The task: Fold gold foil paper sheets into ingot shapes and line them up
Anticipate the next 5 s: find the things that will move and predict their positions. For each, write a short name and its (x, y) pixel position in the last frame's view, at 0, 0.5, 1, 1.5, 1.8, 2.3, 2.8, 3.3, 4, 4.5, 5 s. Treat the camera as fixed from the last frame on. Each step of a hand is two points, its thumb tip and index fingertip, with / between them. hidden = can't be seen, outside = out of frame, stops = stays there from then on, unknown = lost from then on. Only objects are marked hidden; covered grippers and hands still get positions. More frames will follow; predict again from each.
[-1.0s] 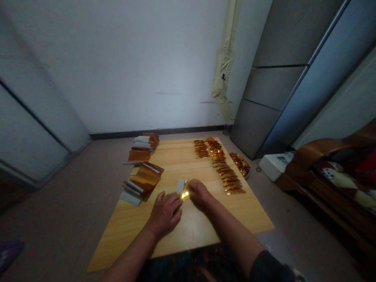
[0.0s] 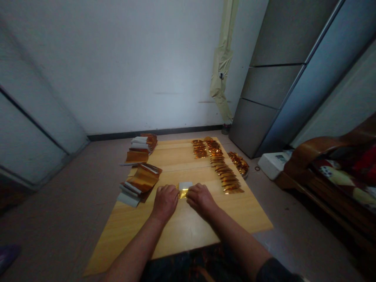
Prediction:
left hand: (179, 193)/(179, 195) (181, 195)/(180, 194) (182, 196)/(180, 196) (178, 195)/(180, 193) (179, 198)/(181, 195) (181, 206)/(183, 201) (182, 206)/(183, 201) (185, 206)/(185, 195) (185, 206)/(185, 196) (179, 195)/(180, 195) (177, 197)/(178, 198)
right hand: (186, 199)/(189, 201) (187, 196)/(189, 199) (187, 195)/(188, 197) (190, 194)/(190, 196) (191, 195)/(189, 197) (190, 191)/(191, 194) (188, 190)/(190, 189) (190, 189)/(189, 189) (190, 192)/(189, 188) (189, 197)/(188, 199) (189, 202)/(187, 202)

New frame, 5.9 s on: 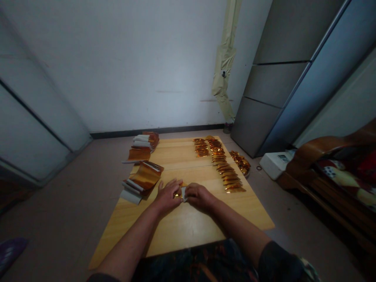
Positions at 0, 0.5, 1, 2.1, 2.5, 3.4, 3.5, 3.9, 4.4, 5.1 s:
left hand: (180, 200)/(180, 196) (181, 199)/(180, 197) (181, 199)/(180, 198) (182, 197)/(180, 197) (182, 198)/(179, 198) (182, 192)/(181, 193) (182, 191)/(181, 193) (183, 191)/(182, 187) (176, 194)/(179, 184) (177, 191)/(178, 185)
right hand: (187, 198)/(184, 202) (184, 194)/(183, 196) (184, 196)/(183, 196) (190, 192)/(187, 193) (193, 194)/(189, 191) (189, 197)/(184, 199) (188, 198)/(184, 199) (188, 197)/(184, 195) (185, 196)/(185, 198) (186, 192)/(189, 192)

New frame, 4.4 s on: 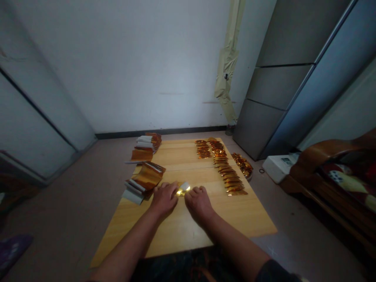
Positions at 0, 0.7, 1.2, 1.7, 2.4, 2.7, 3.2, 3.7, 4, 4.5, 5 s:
left hand: (177, 195)/(180, 185) (179, 193)/(180, 186) (181, 189)/(181, 187) (181, 188)/(180, 188) (179, 184)/(183, 183) (178, 184)/(181, 180) (179, 183)/(181, 182) (179, 183)/(181, 182) (179, 184)/(182, 182) (182, 187)/(183, 188) (182, 190)/(183, 190)
right hand: (187, 198)/(186, 199) (187, 194)/(190, 193) (187, 194)/(190, 192) (189, 188)/(189, 190) (193, 183)/(191, 184) (193, 182)/(192, 185) (193, 184)/(192, 186) (191, 182)/(192, 184) (191, 183)/(191, 183) (194, 182)/(192, 185) (199, 183)/(197, 182)

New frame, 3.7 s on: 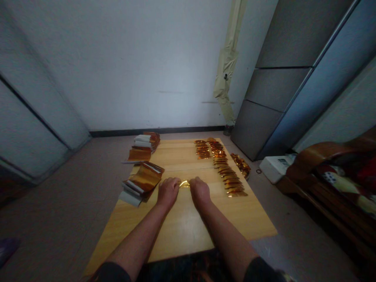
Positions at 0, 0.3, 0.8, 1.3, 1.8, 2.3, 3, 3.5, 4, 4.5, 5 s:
left hand: (178, 184)/(181, 183) (178, 185)/(181, 182) (181, 188)/(183, 189) (181, 191)/(183, 191) (182, 193)/(185, 190) (175, 193)/(181, 192) (175, 193)/(181, 193) (185, 184)/(185, 185) (182, 186)/(187, 182) (186, 187)/(187, 182) (186, 186)/(187, 183)
right hand: (191, 183)/(191, 185) (191, 184)/(190, 184) (193, 183)/(192, 185) (198, 184)/(196, 183) (194, 181)/(189, 179) (189, 185)/(187, 184) (192, 186)/(189, 183) (192, 184)/(188, 184) (192, 185)/(191, 187) (196, 186)/(195, 190) (194, 188)/(194, 191)

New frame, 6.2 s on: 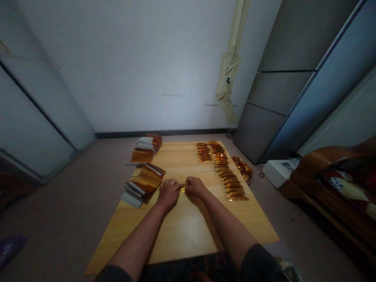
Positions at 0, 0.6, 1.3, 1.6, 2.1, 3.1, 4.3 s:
left hand: (178, 189)/(185, 185) (174, 191)/(174, 193) (176, 192)/(179, 187) (178, 190)/(180, 187) (178, 188)/(178, 189) (180, 184)/(182, 183) (179, 184)/(182, 180)
right hand: (188, 188)/(185, 187) (179, 192)/(184, 183) (187, 183)/(185, 182) (188, 186)/(185, 185) (187, 187)/(186, 186) (191, 184)/(190, 185) (194, 184)/(193, 183)

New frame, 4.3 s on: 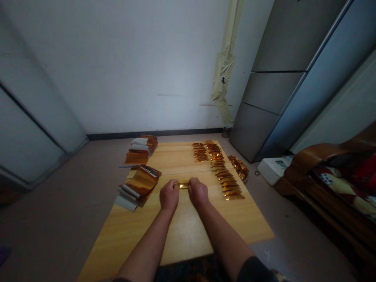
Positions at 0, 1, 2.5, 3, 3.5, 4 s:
gold foil paper sheet: (183, 185) (186, 180) hidden (202, 162) stops

